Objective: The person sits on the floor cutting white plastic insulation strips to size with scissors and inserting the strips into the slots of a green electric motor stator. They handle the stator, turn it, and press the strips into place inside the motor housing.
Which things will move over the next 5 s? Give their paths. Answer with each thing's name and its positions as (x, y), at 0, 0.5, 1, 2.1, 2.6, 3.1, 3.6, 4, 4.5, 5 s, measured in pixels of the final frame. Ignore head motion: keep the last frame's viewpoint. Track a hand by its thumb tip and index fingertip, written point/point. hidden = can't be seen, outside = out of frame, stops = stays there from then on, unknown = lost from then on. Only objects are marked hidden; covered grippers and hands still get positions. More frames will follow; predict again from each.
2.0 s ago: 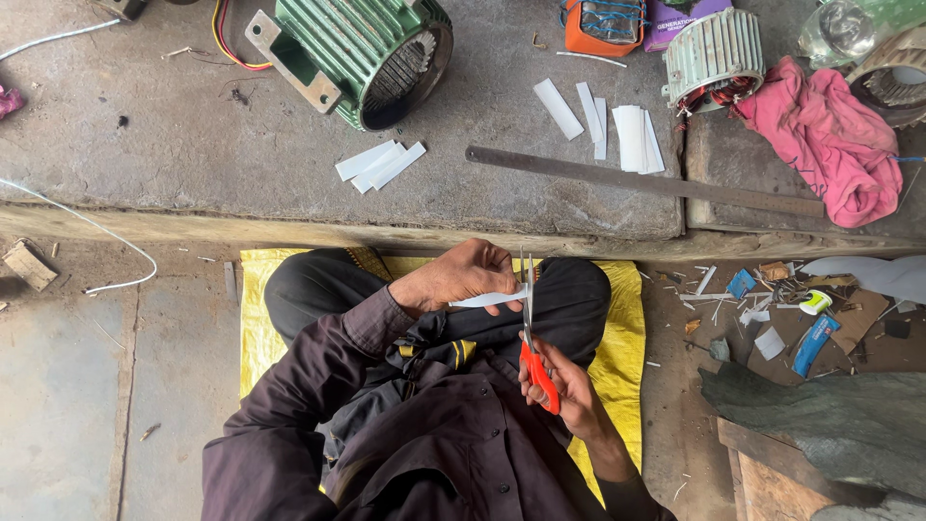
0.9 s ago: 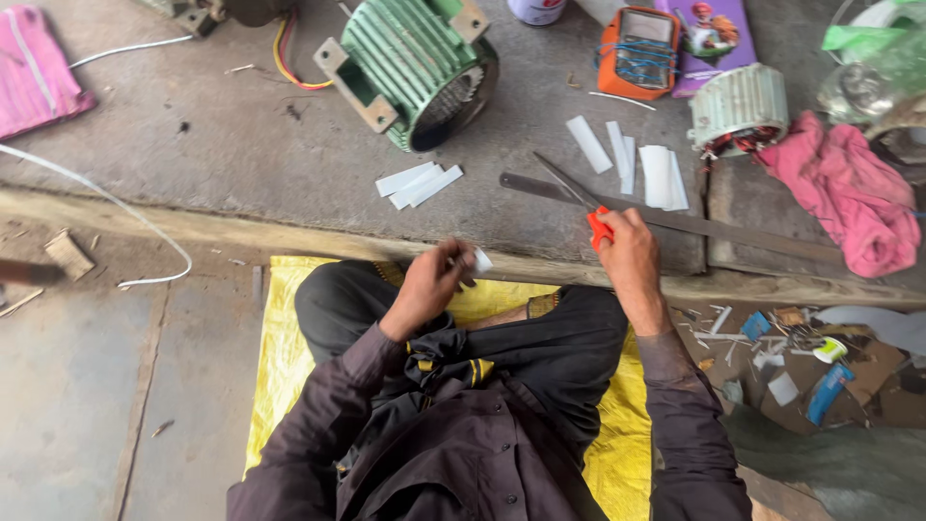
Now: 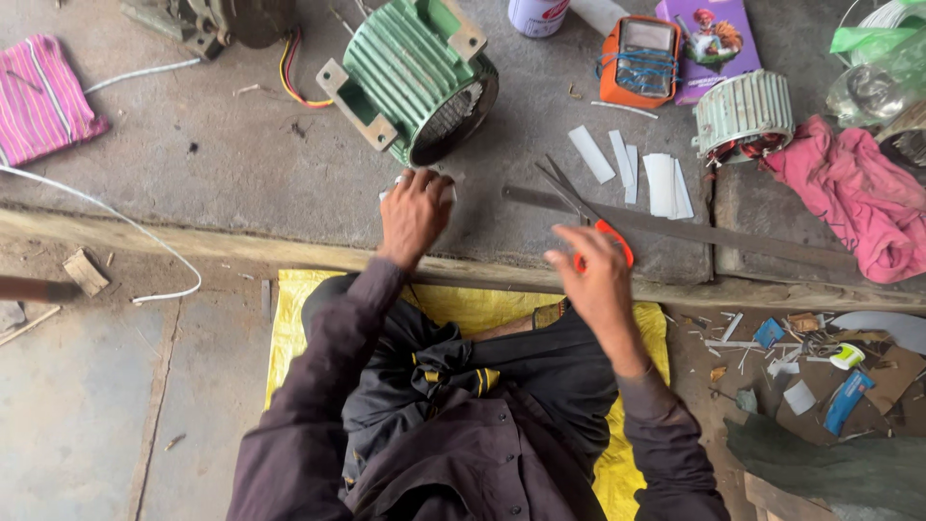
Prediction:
orange-handled scissors: (586, 214) (586, 214) (586, 214) (586, 214) (586, 214) (586, 214) (588, 216) (584, 224) (528, 290) (517, 311)
white plastic insulation strip: hidden hidden (483, 255) (457, 274) (478, 280) (482, 282) (467, 277) (465, 274) (463, 268) (473, 274)
white plastic insulation strip: hidden (502, 280) (509, 289) (525, 260) (500, 269) (500, 273) (483, 268) (483, 263) (480, 257) (490, 261)
left hand: (449, 198)/(449, 182) (509, 264)/(512, 266) (516, 267)/(522, 270) (504, 284)/(490, 253) (526, 276)/(530, 271) (525, 284)/(531, 287) (509, 273)/(514, 285) (503, 270)/(511, 275) (500, 262)/(507, 251) (511, 267)/(515, 273)
right hand: (548, 253)/(559, 225) (526, 259)/(529, 246) (537, 255)/(534, 248) (566, 267)/(565, 274) (553, 285)/(545, 284) (549, 285)/(540, 278) (582, 256)/(598, 235) (598, 265)/(609, 231) (534, 332)/(525, 289) (513, 367)/(510, 308)

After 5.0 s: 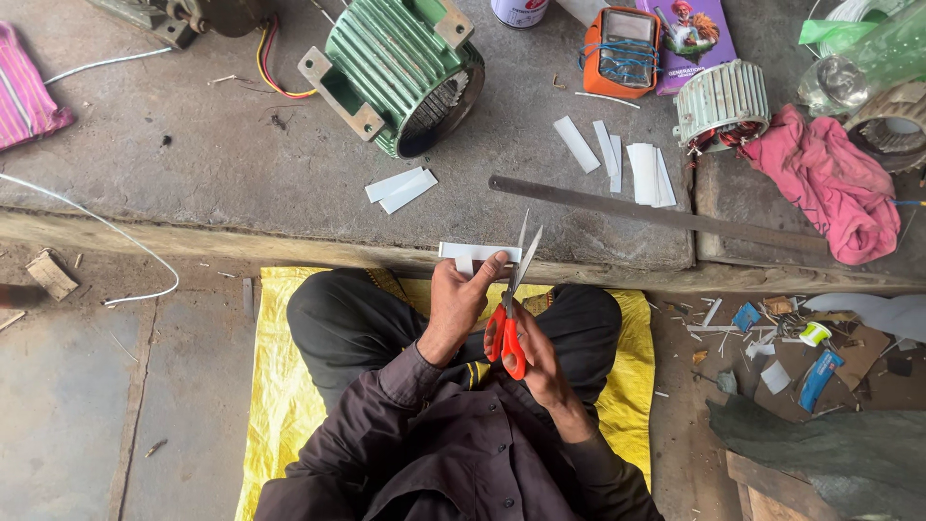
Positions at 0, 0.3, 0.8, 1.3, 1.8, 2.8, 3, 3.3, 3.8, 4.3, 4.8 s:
orange-handled scissors: (509, 300) (511, 298) (511, 298) (510, 299) (511, 299) (695, 212) stops
white plastic insulation strip: (463, 265) (465, 268) (465, 267) (465, 269) (466, 267) (445, 280) (464, 281) (479, 278) (433, 187) (447, 201) (447, 201)
white plastic insulation strip: (480, 252) (481, 253) (482, 254) (483, 256) (483, 254) (458, 271) (477, 273) (516, 269) (578, 330) (503, 325) (517, 323)
left hand: (501, 257)/(505, 263) (503, 260)/(508, 264) (505, 260)/(508, 265) (505, 261)/(509, 267) (505, 260)/(509, 267) (480, 278)/(485, 285) (499, 279)/(501, 287) (517, 287)/(502, 290) (481, 213)/(485, 184) (508, 297)/(513, 295) (512, 303)/(514, 296)
right hand: (506, 356)/(501, 298) (504, 352)/(508, 295) (502, 352)/(507, 297) (502, 353)/(506, 299) (502, 352)/(507, 300) (701, 237)/(702, 222) (599, 263)/(598, 247) (558, 275)/(556, 271) (587, 301)/(586, 290) (523, 301)/(526, 281) (526, 303)/(529, 295)

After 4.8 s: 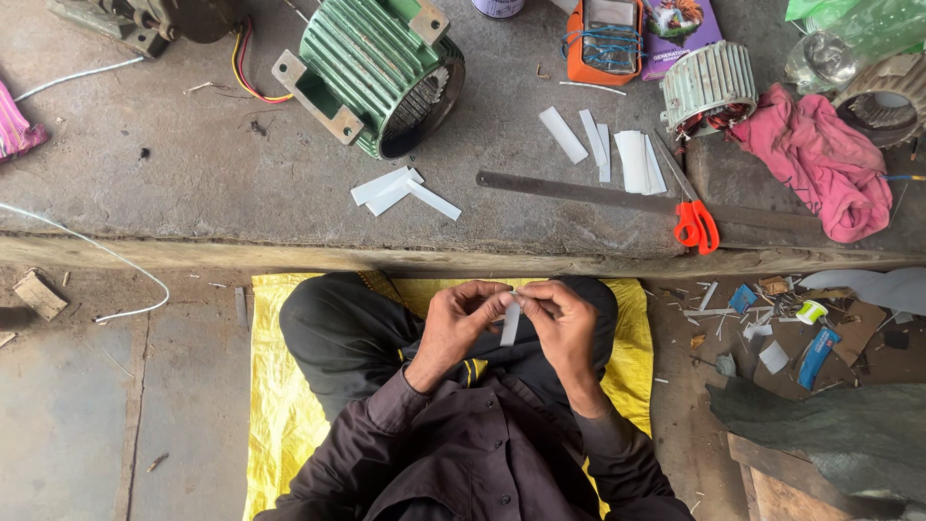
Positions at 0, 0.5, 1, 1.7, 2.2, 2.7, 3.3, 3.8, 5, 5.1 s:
white plastic insulation strip: (511, 320) (514, 326) (516, 328) (517, 331) (515, 336) (515, 333) (516, 333) (512, 328) (444, 213) (445, 213)
left hand: (505, 301)/(507, 292) (510, 313)/(512, 298) (513, 318)/(514, 305) (511, 317)/(514, 303) (512, 317)/(514, 303) (513, 317)/(514, 304) (511, 320)/(511, 306) (511, 318)/(507, 309) (466, 233)/(466, 212) (478, 239)/(468, 215)
right hand: (519, 299)/(521, 291) (526, 313)/(527, 301) (525, 314)/(528, 305) (529, 314)/(530, 301) (529, 317)/(531, 303) (528, 316)/(533, 304) (530, 317)/(533, 307) (526, 316)/(525, 307) (486, 193)/(491, 170) (487, 194)/(491, 173)

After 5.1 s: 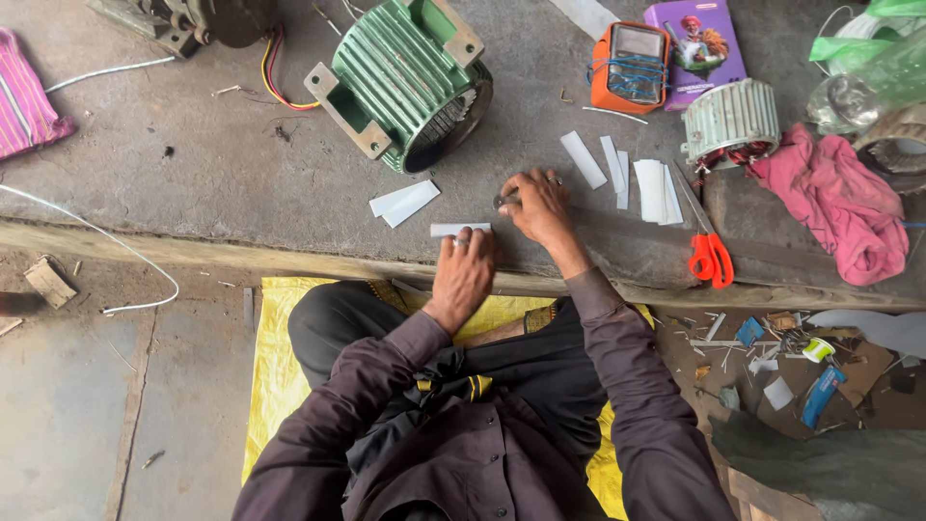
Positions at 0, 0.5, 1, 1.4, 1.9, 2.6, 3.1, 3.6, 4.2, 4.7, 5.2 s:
white plastic insulation strip: hidden hidden hidden hidden hidden hidden (415, 292) (474, 338) (492, 348) (497, 345) (504, 349)
white plastic insulation strip: (460, 229) (462, 229) (463, 233) (462, 229) (462, 231) (448, 206) stops
left hand: (491, 257)/(483, 232) (516, 271)/(486, 228) (516, 278)/(488, 242) (505, 271)/(484, 231) (498, 275)/(478, 232) (413, 230)/(404, 196) (361, 317)/(361, 300) (466, 318)/(470, 311) (482, 319)/(497, 314) (493, 326)/(501, 310) (498, 331)/(502, 312)
right hand: (502, 212)/(508, 191) (497, 223)/(498, 211) (497, 222)/(498, 212) (499, 218)/(498, 209) (500, 229)/(497, 223) (487, 248)/(487, 243) (427, 305)/(429, 301) (489, 330)/(489, 308) (507, 318)/(507, 307) (515, 316)/(518, 306) (512, 327)/(516, 320)

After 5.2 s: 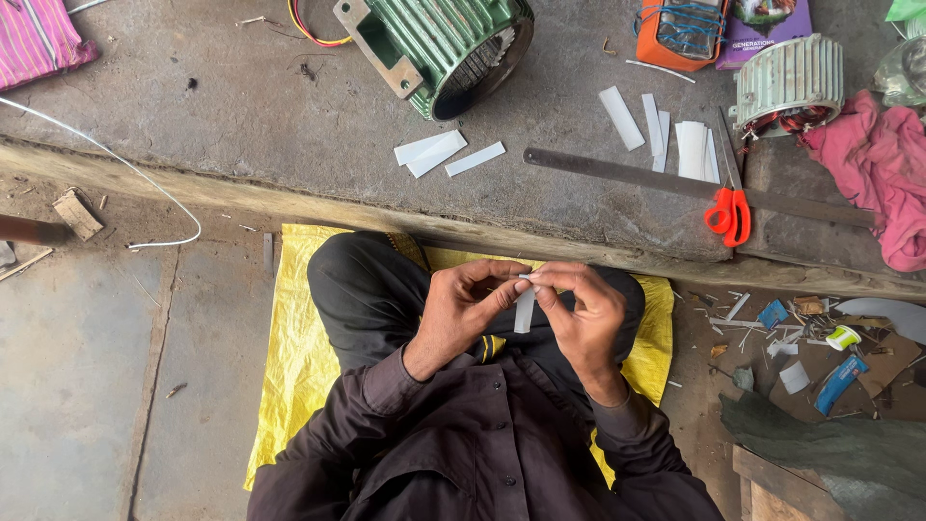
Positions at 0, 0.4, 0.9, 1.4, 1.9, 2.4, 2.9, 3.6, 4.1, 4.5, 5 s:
white plastic insulation strip: (525, 305) (525, 310) (525, 315) (527, 320) (521, 311) (518, 289) (485, 176) stops
left hand: (520, 288)/(525, 269) (521, 293)/(525, 274) (525, 298)/(525, 282) (524, 298)/(526, 283) (523, 293)/(524, 282) (511, 282)/(510, 274) (506, 202)/(510, 182) (533, 225)/(511, 201) (530, 225)/(517, 203) (527, 223)/(510, 179) (518, 224)/(503, 181)
right hand: (535, 285)/(539, 278) (536, 294)/(540, 279) (539, 293)/(544, 282) (542, 294)/(545, 283) (541, 297)/(544, 280) (530, 279)/(531, 270) (535, 173)/(543, 159) (523, 177)/(526, 168) (524, 175)/(526, 166) (523, 169)/(524, 160) (523, 183)/(522, 176)

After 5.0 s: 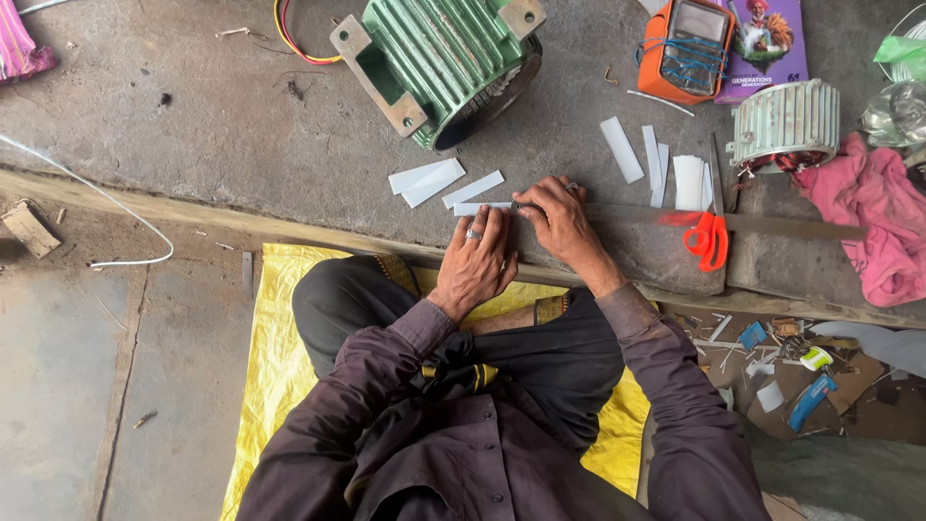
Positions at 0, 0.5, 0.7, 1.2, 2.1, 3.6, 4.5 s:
white plastic insulation strip: (482, 208) (486, 204) (496, 228) (517, 300) (485, 237) hidden hidden
left hand: (514, 254)/(500, 210) (508, 244)/(502, 208) (488, 248)/(479, 212) (494, 307)/(507, 282) (460, 244)/(463, 223) (432, 276)/(449, 266) (434, 275)/(450, 266)
right hand: (520, 211)/(519, 204) (511, 212)/(517, 202) (521, 234)/(524, 228) (543, 311)/(541, 302) (475, 235)/(479, 223) (458, 136)/(460, 129) (460, 137)/(465, 132)

